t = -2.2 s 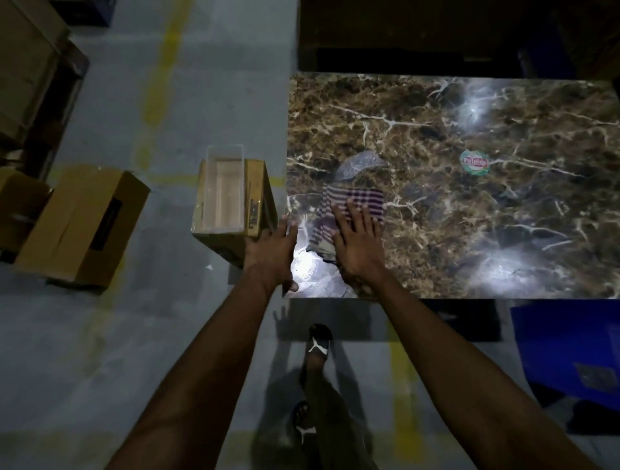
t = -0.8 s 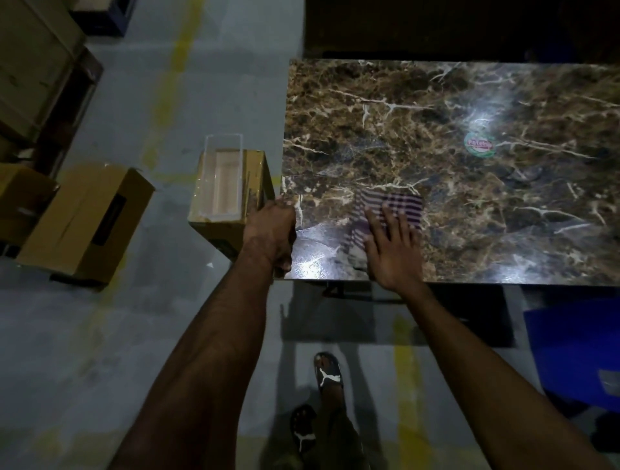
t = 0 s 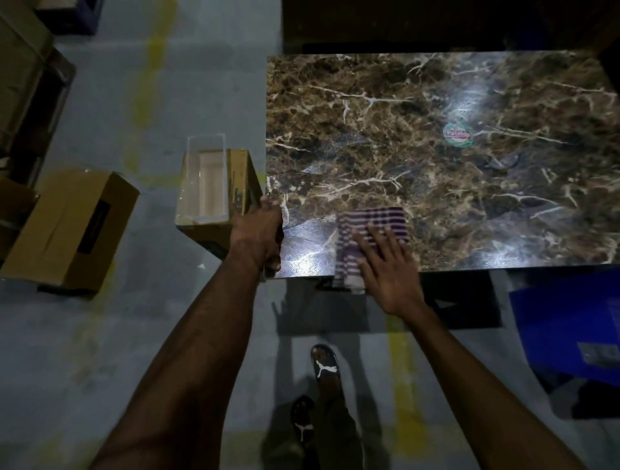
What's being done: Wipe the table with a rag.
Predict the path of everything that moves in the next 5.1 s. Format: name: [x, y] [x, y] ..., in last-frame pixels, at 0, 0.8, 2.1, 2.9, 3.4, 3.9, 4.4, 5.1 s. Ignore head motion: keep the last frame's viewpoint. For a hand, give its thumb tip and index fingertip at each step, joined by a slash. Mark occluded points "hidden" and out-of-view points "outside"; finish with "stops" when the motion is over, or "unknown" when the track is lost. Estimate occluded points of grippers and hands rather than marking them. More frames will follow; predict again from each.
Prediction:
purple and white checkered rag: [373, 248] [356, 228] [379, 219] [378, 236] [388, 230] [392, 222] [395, 212] [360, 212]
left hand: [273, 263]/[274, 200] [271, 265]/[274, 199] [308, 223]/[302, 200] [308, 221]/[303, 200] [307, 222]/[302, 200] [308, 222]/[303, 201] [307, 222]/[302, 199] [306, 220]/[296, 198]
right hand: [363, 259]/[361, 232] [344, 242]/[345, 214] [367, 227]/[371, 202] [368, 246]/[368, 220] [377, 238]/[376, 211] [380, 229]/[383, 205] [382, 218]/[386, 195] [353, 224]/[349, 197]

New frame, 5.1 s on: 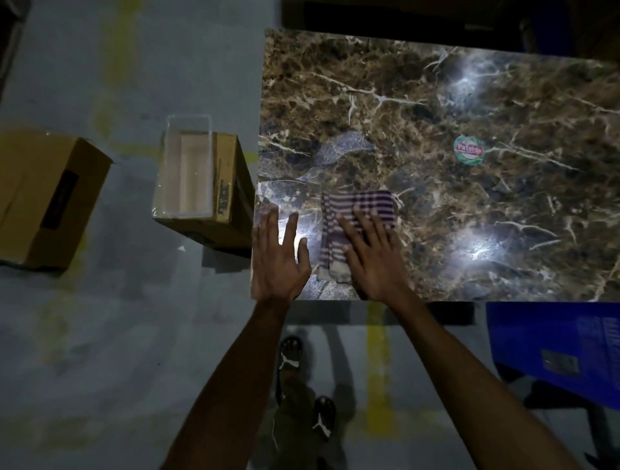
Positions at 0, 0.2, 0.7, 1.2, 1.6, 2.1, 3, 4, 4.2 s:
purple and white checkered rag: [358, 235] [375, 208] [354, 192] [325, 174] [328, 172] [320, 157] [313, 144] [324, 122] [305, 98]
left hand: [299, 238]/[289, 212] [298, 239]/[290, 214] [274, 222]/[271, 197] [269, 208]/[261, 185] [267, 212]/[260, 182] [267, 212]/[261, 183] [270, 211]/[262, 180] [274, 148]/[267, 125] [274, 145]/[260, 123]
right hand: [349, 247]/[348, 217] [362, 216]/[366, 189] [342, 199]/[343, 171] [305, 180]/[307, 153] [310, 181]/[306, 153] [300, 164]/[296, 137] [298, 154]/[288, 130] [309, 134]/[300, 110] [288, 103]/[285, 79]

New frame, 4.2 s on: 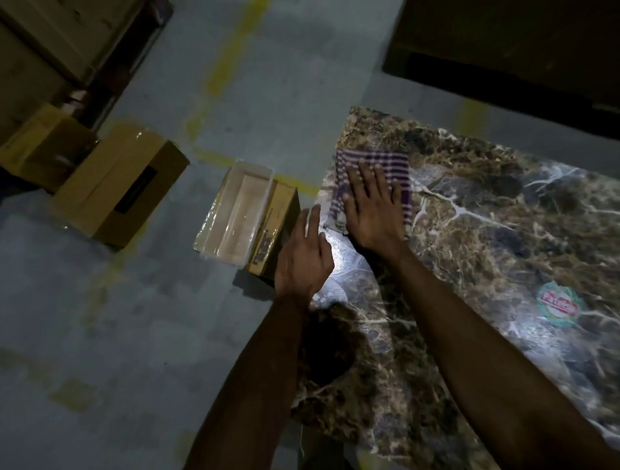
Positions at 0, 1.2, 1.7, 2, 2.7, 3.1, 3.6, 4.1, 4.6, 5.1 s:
purple and white checkered rag: [370, 192] [364, 199] [368, 195] [364, 176] [387, 190] [373, 158] [367, 139] [387, 143] [413, 142] [433, 168]
left hand: [321, 235]/[314, 206] [321, 235]/[315, 207] [321, 234]/[317, 206] [320, 234]/[318, 204] [320, 231]/[319, 202] [338, 186]/[332, 167] [341, 188]/[336, 162] [348, 203]/[354, 172] [349, 195]/[356, 168] [352, 195]/[356, 170]
right hand: [350, 193]/[355, 166] [344, 209]/[340, 182] [347, 207]/[343, 180] [342, 179]/[345, 154] [366, 193]/[365, 167] [353, 166]/[351, 143] [350, 147]/[348, 125] [369, 147]/[372, 123] [391, 140]/[399, 118] [407, 161]/[419, 139]

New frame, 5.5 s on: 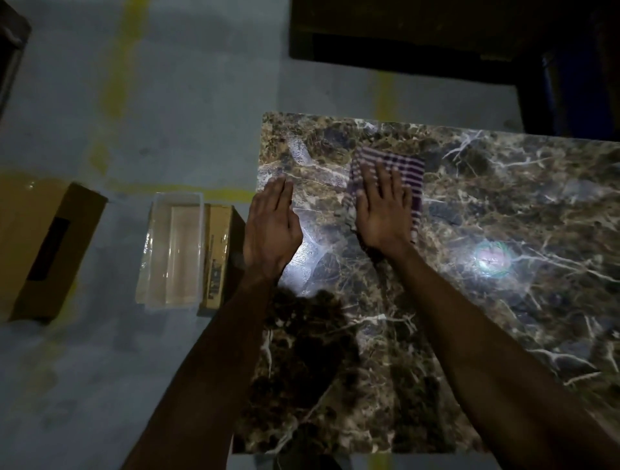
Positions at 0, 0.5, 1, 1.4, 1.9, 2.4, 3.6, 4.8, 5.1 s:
purple and white checkered rag: [385, 194] [379, 220] [389, 277] [380, 343] [360, 368] [348, 379] [421, 410] [426, 368] [413, 394]
left hand: [289, 209]/[285, 179] [290, 217]/[290, 191] [290, 272]/[288, 241] [304, 347]/[297, 312] [289, 350]/[291, 319] [296, 346]/[289, 317] [345, 383]/[342, 348] [344, 377]/[339, 342] [338, 373]/[337, 339]
right hand: [363, 189]/[370, 163] [358, 219]/[363, 191] [367, 281]/[369, 249] [360, 355]/[354, 318] [341, 387]/[332, 351] [323, 395]/[319, 357] [396, 413]/[398, 374] [400, 364]/[410, 331] [388, 395]/[392, 358]

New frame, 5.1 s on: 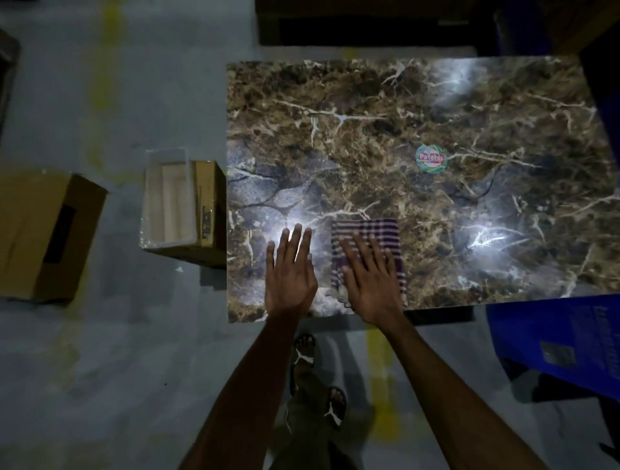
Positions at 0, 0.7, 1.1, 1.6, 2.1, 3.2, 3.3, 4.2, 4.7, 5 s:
purple and white checkered rag: [368, 264] [354, 200] [376, 205] [379, 205] [367, 203] [362, 136] [350, 126] [353, 111] [356, 110] [330, 101]
left hand: [306, 256]/[302, 229] [308, 203]/[306, 194] [307, 197]/[302, 175] [302, 195]/[301, 174] [302, 194]/[300, 173] [300, 132]/[292, 109] [300, 132]/[293, 107] [295, 127]/[290, 106] [293, 110]/[292, 106] [292, 107]/[286, 87]
right hand: [348, 268]/[349, 240] [334, 202]/[337, 176] [358, 208]/[359, 182] [360, 209]/[360, 184] [350, 212]/[346, 186] [343, 142]/[345, 118] [332, 131]/[336, 106] [335, 113]/[336, 92] [338, 112]/[337, 93] [315, 109]/[311, 87]

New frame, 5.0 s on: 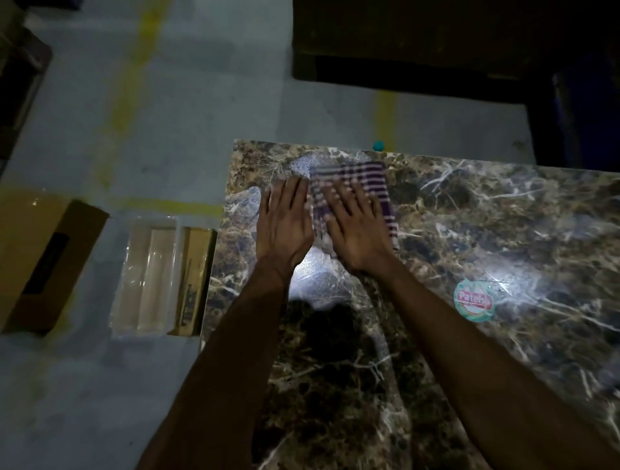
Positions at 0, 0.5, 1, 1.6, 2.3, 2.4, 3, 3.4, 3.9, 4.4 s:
purple and white checkered rag: [353, 207] [347, 185] [343, 172] [317, 183] [386, 186] [391, 170] [407, 176] [419, 211] [416, 237] [394, 259]
left hand: [303, 207]/[300, 180] [298, 204]/[299, 180] [291, 203]/[290, 176] [284, 192]/[280, 178] [317, 205]/[312, 176] [316, 204]/[312, 177] [339, 202]/[328, 179] [340, 201]/[337, 175] [341, 206]/[338, 183] [342, 210]/[339, 187]
right hand: [332, 216]/[330, 185] [324, 187]/[326, 159] [318, 173]/[321, 146] [296, 190]/[293, 164] [365, 185]/[367, 159] [369, 167]/[375, 144] [384, 172]/[393, 146] [398, 215]/[400, 185] [396, 242]/[402, 208] [374, 269]/[378, 234]

